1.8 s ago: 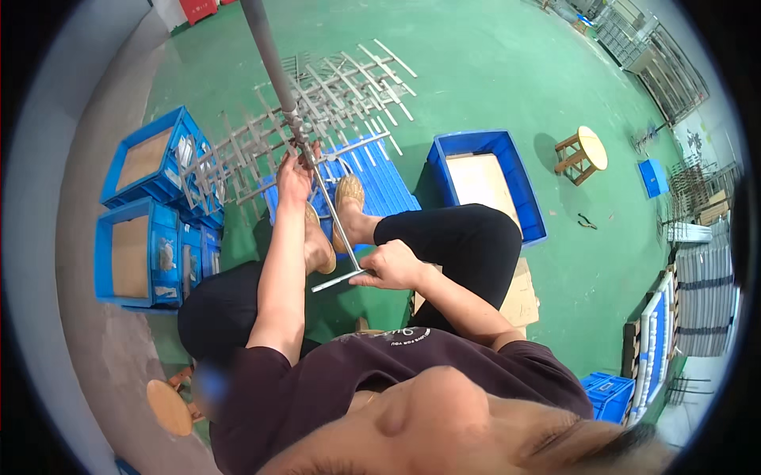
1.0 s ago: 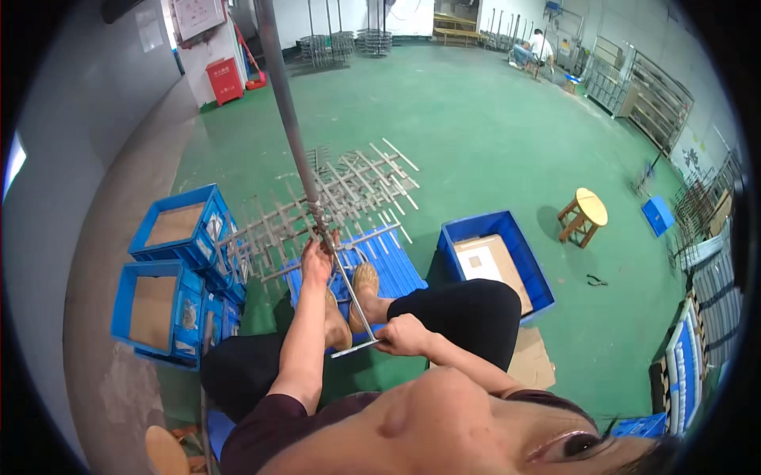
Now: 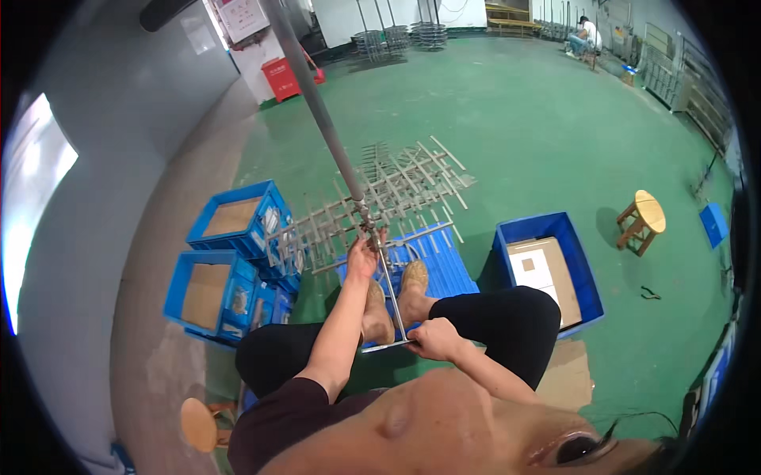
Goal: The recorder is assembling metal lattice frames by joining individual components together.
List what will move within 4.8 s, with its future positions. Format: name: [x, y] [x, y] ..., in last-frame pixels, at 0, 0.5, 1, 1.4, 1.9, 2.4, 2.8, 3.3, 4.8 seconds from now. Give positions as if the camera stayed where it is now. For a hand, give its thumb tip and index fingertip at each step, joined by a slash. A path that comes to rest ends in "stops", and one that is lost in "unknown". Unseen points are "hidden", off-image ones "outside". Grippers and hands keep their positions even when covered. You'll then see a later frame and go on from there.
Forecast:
T-handle socket wrench: [391, 296] [382, 298] [379, 299] [375, 297] [381, 299] [381, 297] [383, 299] [401, 295] [395, 296]
right hand: [410, 346]/[421, 343] [403, 348]/[413, 345] [400, 349]/[411, 348] [391, 350]/[403, 349] [398, 350]/[411, 349] [401, 347]/[412, 346] [406, 349]/[416, 347] [417, 347]/[426, 346] [417, 342]/[419, 334]

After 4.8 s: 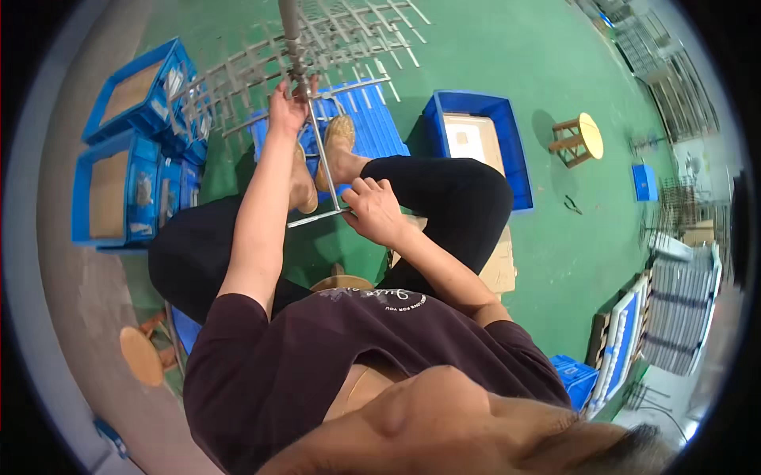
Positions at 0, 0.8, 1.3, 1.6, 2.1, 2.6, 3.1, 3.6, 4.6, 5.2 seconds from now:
T-handle socket wrench: [322, 157] [290, 165] [273, 175] [286, 171] [298, 173] [322, 164] stops
metal plate with square cutout: [464, 138] [464, 138] [455, 147] [467, 151] [470, 106] [405, 115] [390, 112] [389, 113] stops
left hand: [285, 85]/[298, 76] [274, 85]/[284, 80] [261, 91]/[273, 85] [268, 91]/[277, 84] [273, 89]/[286, 83] [290, 87]/[297, 77] stops
right hand: [351, 211]/[354, 202] [481, 192]/[480, 192] [474, 165]/[479, 165] [478, 158]/[480, 164] [488, 123]/[488, 121] [424, 125]/[428, 126] [408, 124]/[412, 124] [407, 127]/[410, 125] stops

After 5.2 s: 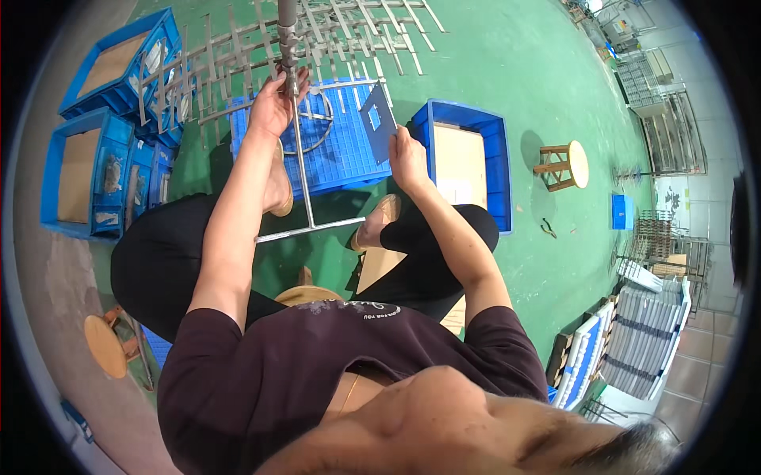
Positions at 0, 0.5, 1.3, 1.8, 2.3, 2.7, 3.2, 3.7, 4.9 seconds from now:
metal plate with square cutout: [378, 122] [378, 124] [393, 129] [399, 150] [366, 162] stops
right hand: [395, 142]/[398, 137] [395, 144]/[397, 137] [415, 152]/[414, 157] [413, 172]/[411, 172] [393, 177]/[394, 179] [330, 211]/[331, 178] [308, 235]/[323, 200] [318, 227]/[332, 196] [315, 230]/[327, 194]

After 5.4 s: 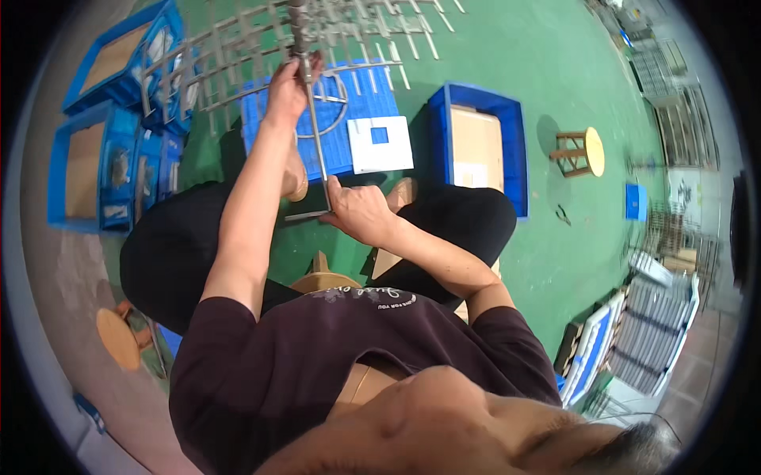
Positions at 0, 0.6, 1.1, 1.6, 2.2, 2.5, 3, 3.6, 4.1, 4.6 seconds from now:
metal plate with square cutout: [380, 144] [376, 146] [374, 137] [411, 130] [401, 109] stops
right hand: [329, 213]/[342, 188] [403, 166]/[399, 174] [398, 152]/[396, 153] [437, 157]/[438, 146] [421, 139]/[425, 131] stops

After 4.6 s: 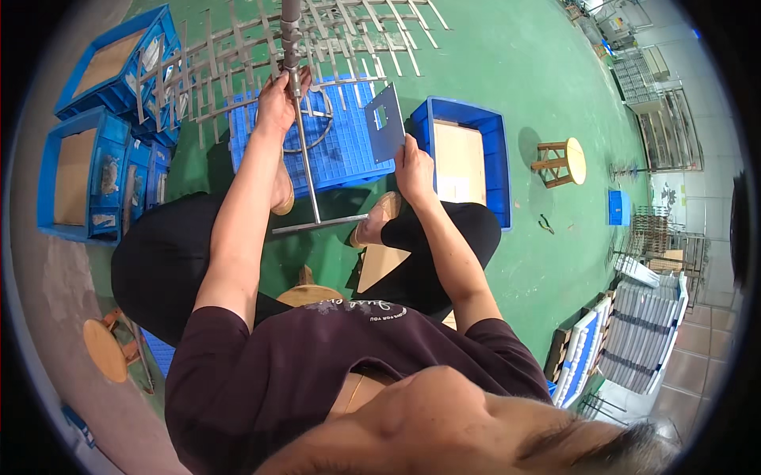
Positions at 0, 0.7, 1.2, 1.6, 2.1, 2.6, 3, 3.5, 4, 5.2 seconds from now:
metal plate with square cutout: [385, 123] [381, 123] [382, 122] [384, 122] [383, 121] [391, 130] [365, 159] stops
right hand: [403, 152]/[406, 142] [401, 151]/[406, 141] [402, 151]/[406, 142] [403, 149]/[407, 140] [402, 151]/[407, 140] [412, 162]/[414, 154] [390, 183]/[388, 179] [355, 209]/[350, 174] [309, 224]/[320, 214] [365, 186]/[370, 163]

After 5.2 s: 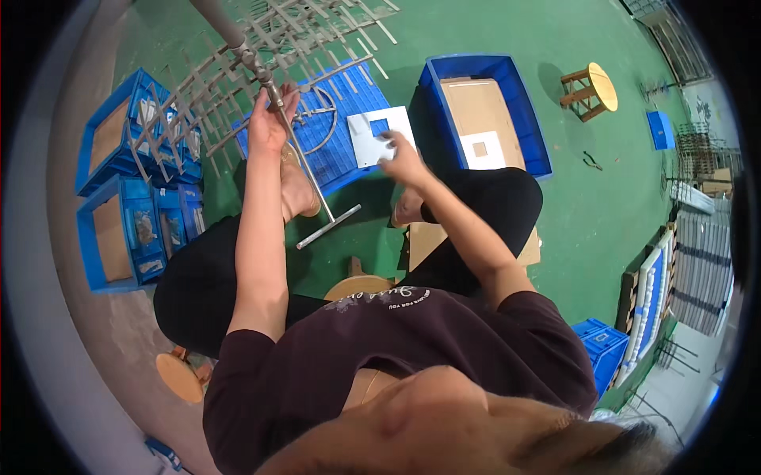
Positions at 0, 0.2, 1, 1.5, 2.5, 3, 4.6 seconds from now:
T-handle socket wrench: [306, 166] [301, 168] [288, 134] stops
metal plate with square cutout: [380, 134] [381, 136] [396, 108] [397, 91] stops
left hand: [260, 96]/[276, 89] [257, 102]/[277, 97] [353, 87]/[358, 95] [374, 46]/[369, 69] [365, 52]/[369, 78] stops
right hand: [384, 168]/[382, 144] [413, 146]/[423, 143] [421, 116]/[425, 115] [420, 100]/[423, 100] [415, 105]/[418, 98] stops

